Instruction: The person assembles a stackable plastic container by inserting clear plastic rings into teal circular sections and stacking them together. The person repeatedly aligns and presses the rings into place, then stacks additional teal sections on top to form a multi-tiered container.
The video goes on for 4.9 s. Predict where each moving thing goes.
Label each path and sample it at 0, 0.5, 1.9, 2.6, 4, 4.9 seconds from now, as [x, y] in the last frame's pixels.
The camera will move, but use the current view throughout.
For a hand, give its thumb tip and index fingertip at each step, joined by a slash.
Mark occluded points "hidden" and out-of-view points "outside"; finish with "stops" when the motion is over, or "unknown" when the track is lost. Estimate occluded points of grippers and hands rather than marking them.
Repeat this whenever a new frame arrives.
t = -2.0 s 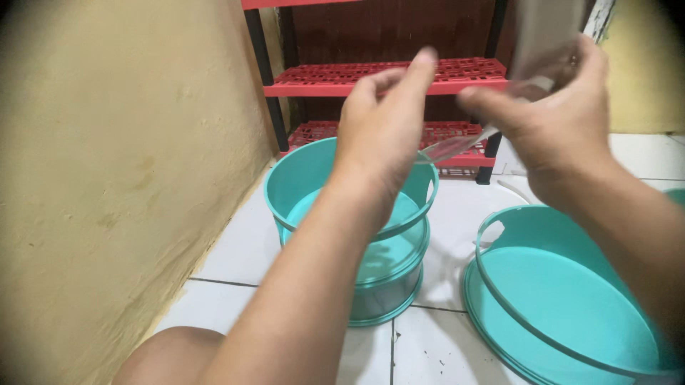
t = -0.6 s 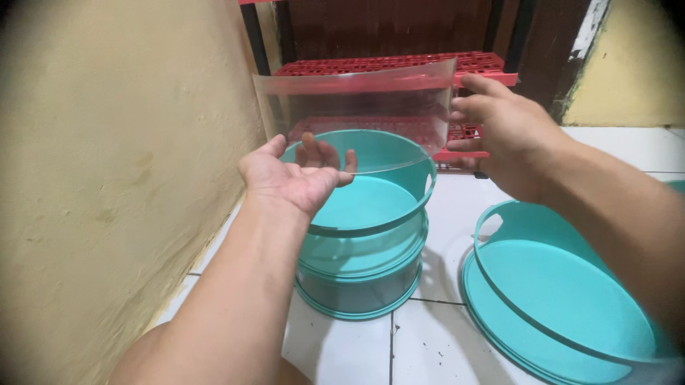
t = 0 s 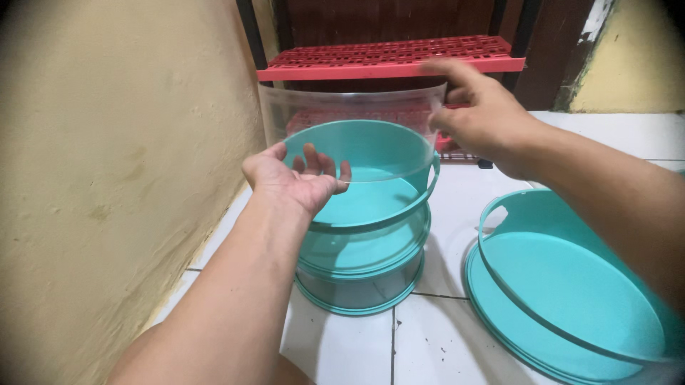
clear curved plastic panel: [353, 135] [354, 161] [367, 239] [369, 246] [378, 255] [364, 258]
left hand: [284, 150]/[307, 154] [297, 150]/[284, 151] [346, 220]/[343, 219] [424, 174]/[398, 189] [459, 204]/[454, 209] [274, 274]/[297, 230]
right hand: [432, 118]/[428, 69] [407, 129]/[412, 133] [420, 192]/[422, 190] [464, 227]/[454, 217] [448, 199]/[442, 200] [457, 210]/[450, 202]

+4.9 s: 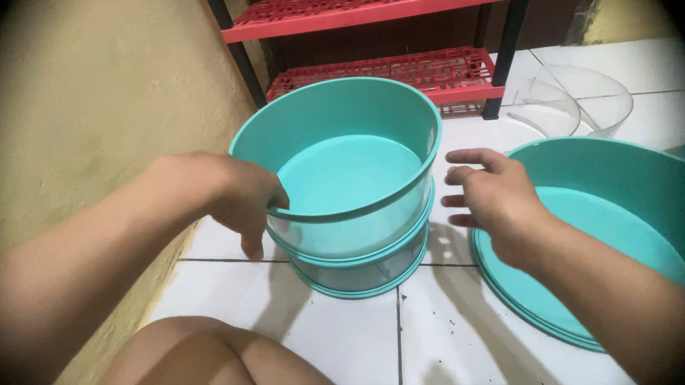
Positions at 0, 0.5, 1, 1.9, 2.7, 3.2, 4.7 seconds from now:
clear curved plastic panel: [353, 233] [346, 231] [343, 232] [348, 233] [328, 236] [315, 236] [324, 235]
left hand: [251, 263]/[277, 208] [237, 203]/[242, 189] [233, 197]/[243, 191] [248, 173]/[253, 179] [235, 213]/[266, 218] [270, 233]/[267, 225] [279, 240]/[262, 223]
right hand: [456, 171]/[448, 162] [418, 155]/[431, 139] [409, 166]/[416, 150] [425, 143]/[433, 155] [294, 236]/[301, 209] [310, 236]/[319, 219] [333, 251]/[324, 217]

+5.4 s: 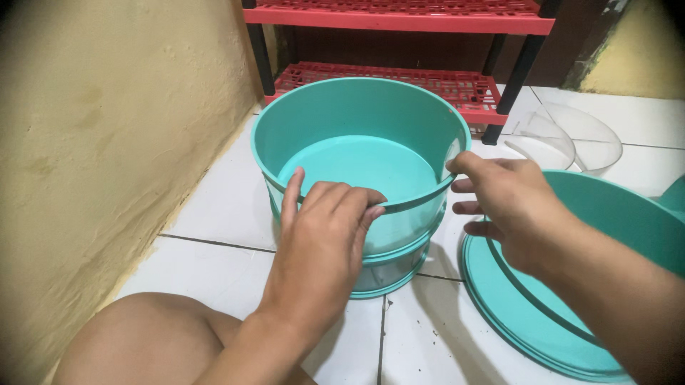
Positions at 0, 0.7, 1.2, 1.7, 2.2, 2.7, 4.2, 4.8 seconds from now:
left hand: [377, 213]/[378, 207] [440, 129]/[420, 173] [460, 112]/[429, 174] [479, 138]/[452, 185] [490, 150]/[464, 192] [483, 158]/[451, 197] [473, 174]/[450, 204] [470, 174]/[444, 207]
right hand: [454, 166]/[456, 178] [464, 211]/[445, 214] [450, 190]/[445, 170] [451, 181]/[444, 180] [456, 174]/[448, 171] [456, 217]/[441, 207] [444, 229]/[446, 228] [439, 220]/[441, 217]

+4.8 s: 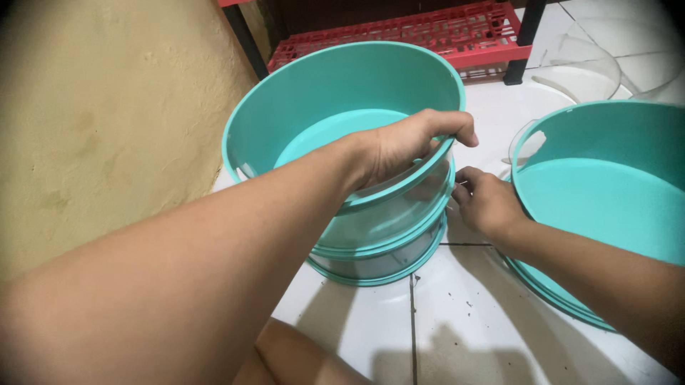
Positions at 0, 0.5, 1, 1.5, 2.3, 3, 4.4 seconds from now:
clear curved plastic panel: [385, 219] [380, 219] [382, 215] [383, 218] [385, 216] [385, 216] [351, 221]
left hand: [473, 136]/[450, 178] [473, 137]/[452, 176] [474, 149]/[469, 163] [454, 157]/[457, 164] [463, 164]/[456, 177] [364, 223]/[332, 213] [278, 202]/[245, 133]
right hand: [454, 188]/[457, 184] [448, 185]/[446, 179] [461, 150]/[454, 139] [459, 154]/[455, 153] [459, 131]/[457, 134] [483, 113]/[457, 96] [387, 201]/[397, 196]

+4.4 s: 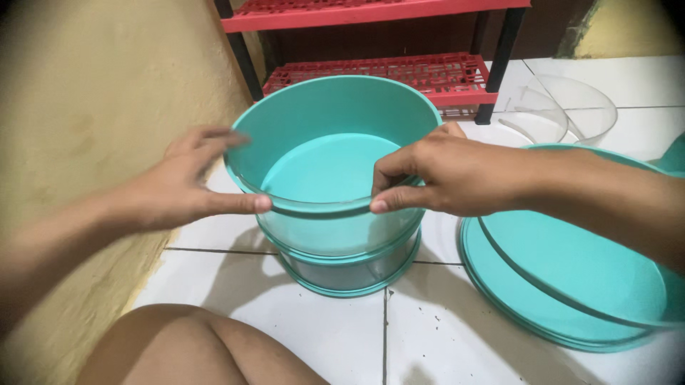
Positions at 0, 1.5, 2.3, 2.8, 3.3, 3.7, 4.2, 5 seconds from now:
clear curved plastic panel: [337, 229] [342, 227] [349, 226] [352, 224] [356, 227] [357, 225] [367, 224] [369, 229]
left hand: [271, 206]/[244, 141] [252, 179]/[260, 178] [312, 215]/[295, 194] [302, 218]/[303, 200] [319, 223]/[309, 208] [336, 227]/[322, 212] [383, 218]/[349, 222] [371, 228]/[366, 223]
right hand: [372, 211]/[381, 208] [405, 199]/[404, 179] [447, 156]/[430, 142] [442, 152]/[425, 140] [449, 157]/[428, 146] [457, 152]/[433, 144] [453, 148]/[437, 150] [459, 161]/[427, 137]

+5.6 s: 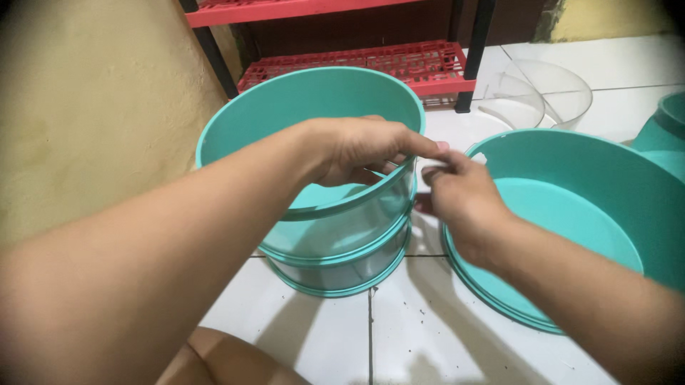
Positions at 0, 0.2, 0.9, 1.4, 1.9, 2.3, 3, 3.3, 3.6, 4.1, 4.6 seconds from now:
clear curved plastic panel: [345, 230] [353, 225] [358, 226] [355, 226] [339, 226] stops
teal round container section: [562, 225] [562, 225] [562, 225] [562, 225] [589, 221] [589, 219] [632, 214] [647, 203] [656, 139] [401, 8] [292, 75]
left hand: [443, 147]/[426, 161] [446, 158]/[441, 168] [437, 176]/[447, 172] [438, 175]/[422, 165] [519, 176]/[529, 123] [480, 217]/[478, 189] [516, 194]/[496, 208] [537, 165]/[534, 192] [556, 123]/[547, 151] [286, 56]/[258, 83] [253, 159]/[236, 176]
right hand: [428, 171]/[425, 157] [435, 160]/[427, 150] [430, 149]/[432, 154] [433, 152]/[436, 155] [487, 224]/[497, 208] [482, 258]/[487, 243] [602, 142]/[613, 172] [643, 118]/[651, 148] outside/[665, 26] outside [317, 85]/[321, 66]

